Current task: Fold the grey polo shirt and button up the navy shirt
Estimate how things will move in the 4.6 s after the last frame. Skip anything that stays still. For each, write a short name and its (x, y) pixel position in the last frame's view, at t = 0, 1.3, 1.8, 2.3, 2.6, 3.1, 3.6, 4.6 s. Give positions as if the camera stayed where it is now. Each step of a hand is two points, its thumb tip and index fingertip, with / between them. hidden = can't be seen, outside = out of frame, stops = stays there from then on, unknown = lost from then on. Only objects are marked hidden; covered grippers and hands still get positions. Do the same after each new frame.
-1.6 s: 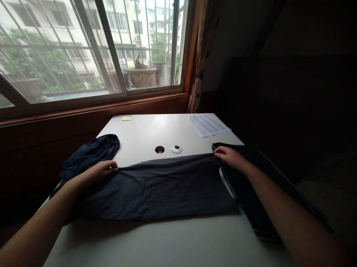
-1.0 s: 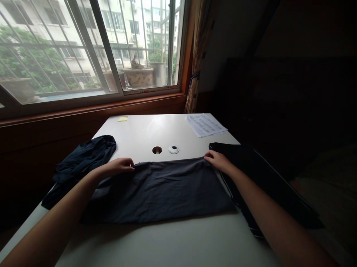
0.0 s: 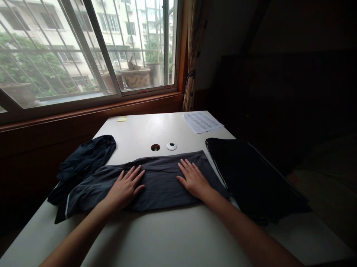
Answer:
grey polo shirt: (152, 184) (150, 186) (148, 189) (148, 210) (149, 209) stops
left hand: (142, 186)/(145, 171) (64, 212)/(53, 201) (46, 215)/(48, 204) (62, 220)/(70, 209) (106, 188)/(109, 180) (106, 183)/(107, 172) (106, 183)/(107, 172) (148, 189)/(152, 176)
right hand: (180, 176)/(180, 163) (181, 213)/(174, 196) (207, 203)/(204, 207) (212, 214)/(210, 219) (165, 195)/(156, 190) (135, 193)/(134, 176) (181, 172)/(179, 161) (180, 174)/(176, 164)

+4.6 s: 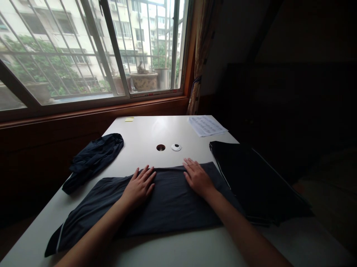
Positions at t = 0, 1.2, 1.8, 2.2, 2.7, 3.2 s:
left hand: (153, 185)/(158, 173) (122, 190)/(126, 175) (144, 168)/(146, 167) (152, 170)/(151, 170) (150, 169)/(150, 169) (155, 175)/(161, 168)
right hand: (184, 173)/(181, 163) (198, 171)/(200, 162) (186, 163)/(186, 162) (180, 167)/(180, 167) (181, 165)/(181, 165) (180, 176)/(176, 167)

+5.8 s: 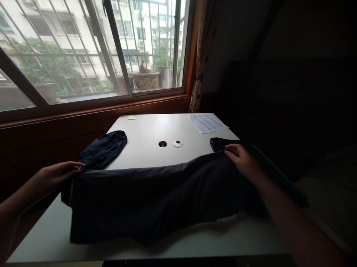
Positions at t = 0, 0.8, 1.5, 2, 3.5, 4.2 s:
grey polo shirt: (159, 200) (159, 188) stops
left hand: (80, 173)/(81, 167) (143, 174)/(146, 162) (136, 181)/(141, 171) (157, 217)/(160, 210) (151, 205)/(154, 199) (134, 173)/(134, 162)
right hand: (225, 151)/(226, 147) (169, 172)/(168, 159) (201, 176)/(199, 166) (224, 199)/(222, 198) (235, 199)/(232, 202) (189, 171)/(192, 159)

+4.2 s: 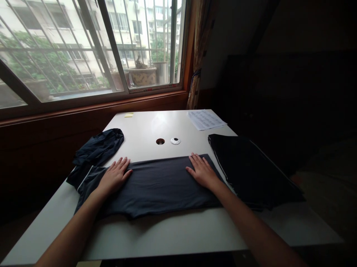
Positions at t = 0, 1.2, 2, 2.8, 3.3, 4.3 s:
grey polo shirt: (156, 187) (156, 187) (155, 187) (155, 188) (130, 191) (156, 186)
left hand: (132, 171)/(131, 160) (115, 173)/(113, 160) (117, 173)/(114, 160) (103, 186)/(106, 172) (101, 187)/(105, 173) (111, 190)/(116, 176)
right hand: (187, 168)/(190, 157) (204, 165)/(204, 158) (214, 178)/(215, 169) (212, 153)/(211, 147) (105, 198)/(99, 184) (190, 170)/(187, 158)

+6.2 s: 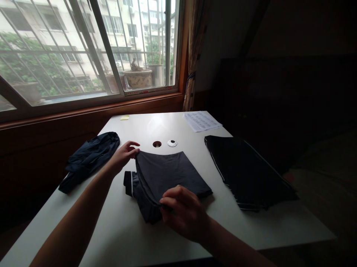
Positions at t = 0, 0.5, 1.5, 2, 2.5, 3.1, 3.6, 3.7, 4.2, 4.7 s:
grey polo shirt: (167, 180) (161, 186) stops
left hand: (141, 149)/(140, 146) (129, 165)/(130, 163) (130, 226)/(137, 221) (124, 223)/(130, 225) (118, 224)/(125, 222) (122, 185)/(124, 180) (129, 165)/(128, 166) (127, 165)/(126, 165) (133, 173)/(131, 173) (131, 217)/(131, 225)
right hand: (165, 210)/(161, 205) (128, 232)/(132, 229) (196, 198)/(193, 195) (202, 194)/(200, 193) (201, 192)/(200, 194) (206, 196)/(203, 198) (203, 196)/(199, 196) (203, 196)/(199, 198) (203, 197)/(199, 199) (205, 198)/(202, 200)

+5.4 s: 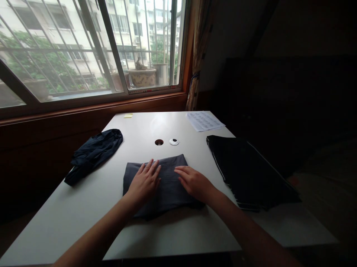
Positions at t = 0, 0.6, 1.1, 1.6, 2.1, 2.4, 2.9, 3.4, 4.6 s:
left hand: (160, 178)/(163, 167) (152, 171)/(146, 161) (142, 175)/(139, 164) (154, 191)/(156, 175) (146, 196)/(147, 179) (142, 202)/(144, 185) (159, 223)/(165, 217) (134, 199)/(136, 186) (136, 200)/(134, 193)
right hand: (180, 178)/(173, 171) (176, 167)/(180, 156) (181, 170)/(181, 158) (175, 202)/(170, 182) (180, 207)/(173, 188) (187, 207)/(176, 195) (203, 171)/(191, 166) (192, 190)/(189, 178) (184, 220)/(179, 210)

